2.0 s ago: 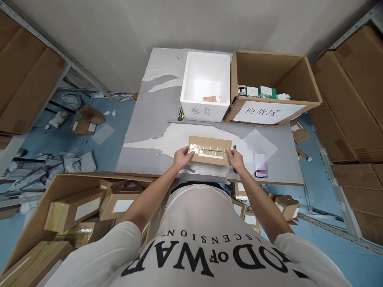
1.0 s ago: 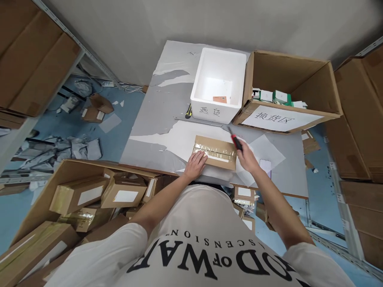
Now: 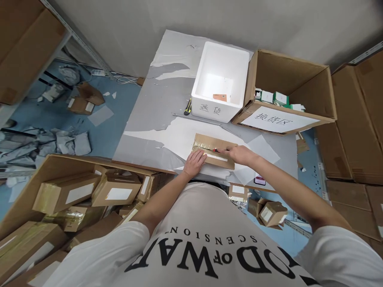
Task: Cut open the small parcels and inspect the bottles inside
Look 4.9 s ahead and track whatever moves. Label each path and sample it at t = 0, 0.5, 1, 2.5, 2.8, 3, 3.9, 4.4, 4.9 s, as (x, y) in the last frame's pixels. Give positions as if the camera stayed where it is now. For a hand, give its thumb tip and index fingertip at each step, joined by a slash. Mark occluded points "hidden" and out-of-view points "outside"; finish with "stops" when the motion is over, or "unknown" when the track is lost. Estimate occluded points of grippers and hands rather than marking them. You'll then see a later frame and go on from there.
red and black utility knife: (220, 151) (251, 160) (252, 168) (248, 180) (245, 168) (243, 160) (242, 164) (241, 167) (241, 167)
left hand: (204, 163)/(207, 156) (204, 162)/(207, 156) (208, 164)/(207, 148) (209, 167)/(207, 142) (209, 165)/(207, 142) (202, 148)/(203, 137) (193, 138)/(195, 136) (195, 163)/(195, 159) (198, 146)/(196, 138)
right hand: (233, 155)/(218, 150) (267, 171)/(248, 160) (250, 172)/(250, 163) (249, 187)/(248, 177) unknown

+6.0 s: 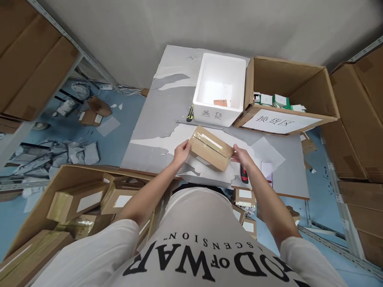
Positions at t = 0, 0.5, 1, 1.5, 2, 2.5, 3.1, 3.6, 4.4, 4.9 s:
red and black utility knife: (244, 172) (244, 172) (243, 167) (242, 163) (244, 170) (249, 163) (243, 161) (234, 158) stops
right hand: (233, 145)/(229, 150) (236, 148)/(239, 145) unknown

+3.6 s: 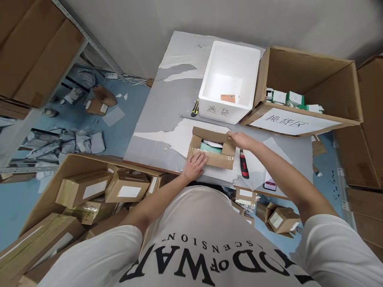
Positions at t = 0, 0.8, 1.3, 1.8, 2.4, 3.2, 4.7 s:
green and white product box: (211, 148) (211, 148) (211, 148) (211, 148) (211, 148) (215, 149) (212, 140)
left hand: (202, 171)/(209, 158) (196, 158)/(199, 155) (206, 154)/(202, 156) (205, 155)/(204, 147) (198, 161)/(189, 138) (199, 167)/(197, 155) (203, 156)/(198, 149)
right hand: (229, 137)/(228, 138) (219, 163)/(224, 156) (217, 157)/(218, 156) (221, 155)/(225, 151) (227, 159)/(231, 147) (193, 145)/(192, 139) (212, 148)/(214, 141)

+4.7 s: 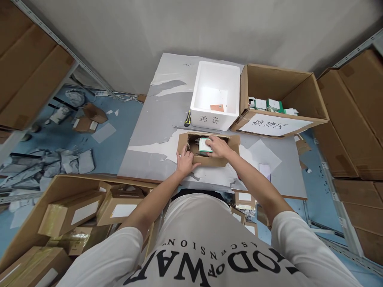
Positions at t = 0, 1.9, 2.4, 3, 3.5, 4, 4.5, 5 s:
green and white product box: (207, 146) hidden (206, 152) (222, 172) (222, 167) (224, 166) (224, 164) (221, 165)
translucent wrapping sheet: hidden (210, 169) (222, 177) (249, 167) stops
right hand: (207, 153)/(208, 147) (221, 179)/(224, 181) (235, 174)/(232, 174) (227, 177)/(229, 169) (227, 169)/(225, 166) (230, 167)/(224, 164) (226, 169)/(221, 166) (218, 170)/(221, 161)

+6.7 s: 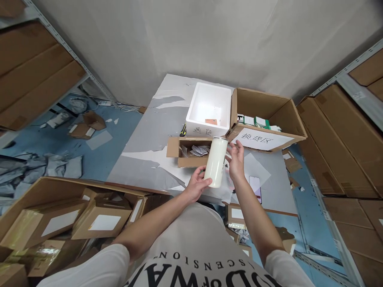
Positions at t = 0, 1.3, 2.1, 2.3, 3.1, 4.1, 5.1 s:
cream bottle with silver lid: (216, 162) (218, 165) (228, 159) (226, 176) (210, 175) (211, 174) hidden
left hand: (212, 180)/(208, 168) (215, 188)/(208, 173) (207, 175)/(201, 162) (205, 170)/(206, 165) (201, 170)/(201, 166) (208, 179)/(211, 172) (213, 178)/(208, 170)
right hand: (232, 147)/(234, 140) (237, 154)/(237, 142) (247, 164)/(256, 155) (241, 178)/(249, 167) (210, 181)/(210, 175) (220, 175)/(214, 162) (219, 177)/(208, 168)

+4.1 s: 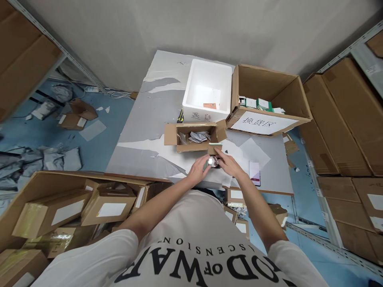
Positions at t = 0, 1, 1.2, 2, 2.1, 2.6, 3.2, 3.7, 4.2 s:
green and white product box: (213, 160) (213, 159) (213, 161) (215, 162) (218, 159) (332, 76) (295, 112) stops
left hand: (209, 166)/(212, 159) (213, 165)/(208, 158) (214, 170)/(210, 158) (212, 170)/(212, 156) (210, 173)/(209, 154) (202, 166)/(201, 159) (196, 156)/(191, 146) (183, 159)/(165, 149) (184, 158)/(180, 149)
right hand: (220, 161)/(215, 149) (219, 163)/(209, 156) (216, 170)/(210, 160) (216, 170)/(210, 163) (219, 166)/(213, 158) (334, 85)/(362, 67) (288, 116)/(293, 114) (273, 125)/(288, 116) (213, 157)/(213, 151)

